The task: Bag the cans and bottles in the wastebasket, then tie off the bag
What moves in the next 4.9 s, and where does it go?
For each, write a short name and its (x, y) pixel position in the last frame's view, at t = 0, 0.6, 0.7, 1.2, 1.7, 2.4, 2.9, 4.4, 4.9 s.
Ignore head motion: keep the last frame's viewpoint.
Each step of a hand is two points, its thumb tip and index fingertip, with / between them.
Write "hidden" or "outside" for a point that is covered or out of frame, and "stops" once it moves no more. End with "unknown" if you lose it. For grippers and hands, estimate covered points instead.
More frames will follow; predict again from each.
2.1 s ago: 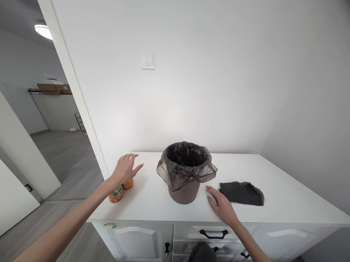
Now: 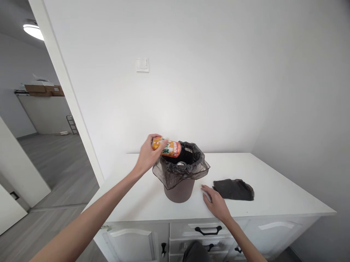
orange soda can: (143, 177) (179, 162) (179, 162) (179, 162) (179, 162) (179, 162) (179, 162) hidden hidden
filled translucent black trash bag: (182, 164) (182, 164) (182, 164) (182, 164) (182, 164) (182, 164) (181, 164) (178, 104) (188, 192)
right hand: (205, 195)/(201, 189) (206, 194)/(201, 189) (206, 194)/(202, 189) (207, 195)/(202, 191) (208, 197)/(203, 192) (206, 190)/(204, 188) (200, 155)/(210, 160) unknown

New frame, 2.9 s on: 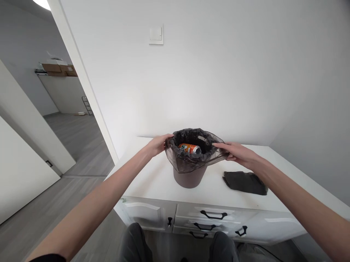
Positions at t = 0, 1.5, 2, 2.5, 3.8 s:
orange soda can: (190, 149) hidden hidden outside hidden
filled translucent black trash bag: (193, 151) (201, 80) (209, 182) hidden outside
left hand: (176, 135)/(174, 137) (117, 23)/(102, 1) unknown

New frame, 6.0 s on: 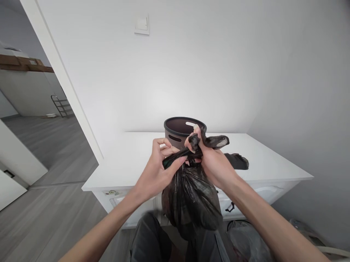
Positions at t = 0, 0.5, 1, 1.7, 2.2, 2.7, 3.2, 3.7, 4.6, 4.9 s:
filled translucent black trash bag: (191, 194) (196, 204) (216, 204) (194, 194) (194, 199) (241, 144) (222, 137) stops
left hand: (184, 157)/(173, 150) (190, 154)/(182, 146) (204, 136)/(213, 156) (178, 137)/(182, 145) (199, 143)/(204, 151) (157, 152)/(157, 155) (158, 156)/(157, 162) (157, 158)/(157, 162) stops
right hand: (192, 125)/(184, 147) (207, 165)/(195, 155) (215, 153)/(208, 154) (217, 187)/(209, 189) (197, 173)/(200, 177) (257, 125)/(259, 126) (225, 133)/(227, 132) (215, 146)/(213, 140) (196, 166)/(197, 158) (196, 166)/(197, 158)

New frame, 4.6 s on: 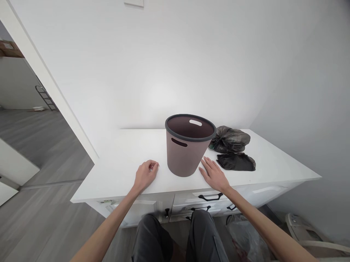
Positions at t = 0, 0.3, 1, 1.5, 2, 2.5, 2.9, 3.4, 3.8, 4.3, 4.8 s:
left hand: (157, 164)/(158, 168) (158, 163)/(158, 167) (160, 160)/(159, 166) (161, 159)/(159, 165) (163, 157)/(160, 163) (162, 157)/(160, 164) (160, 159)/(159, 166) (158, 161)/(158, 167) (158, 160)/(158, 166) (158, 159)/(157, 165) (159, 155)/(157, 161)
right hand: (201, 169)/(201, 159) (201, 169)/(201, 159) (202, 167)/(201, 158) (202, 166)/(201, 157) (203, 165)/(202, 156) (203, 165)/(201, 156) (203, 166)/(201, 158) (203, 167)/(201, 159) (213, 166)/(209, 159) (220, 172)/(219, 163) (221, 169)/(220, 159)

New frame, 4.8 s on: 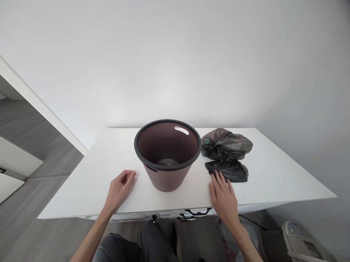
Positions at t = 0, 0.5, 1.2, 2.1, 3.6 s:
empty black trash bag: (227, 171) (227, 171) (227, 171) (185, 206) (167, 222)
left hand: (136, 173)/(136, 176) (135, 174)/(135, 177) (134, 175)/(135, 178) (168, 224)/(169, 195) unknown
right hand: (210, 186)/(211, 173) (211, 186)/(211, 173) (211, 186)/(211, 174) (209, 217)/(200, 206) outside/(207, 242)

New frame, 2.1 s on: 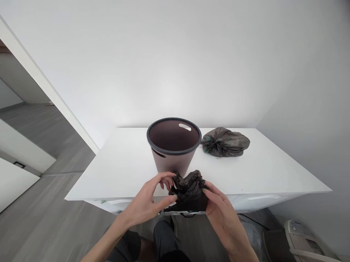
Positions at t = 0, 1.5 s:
empty black trash bag: (188, 192) (173, 208)
right hand: (206, 189)/(199, 184) (216, 221)/(205, 210)

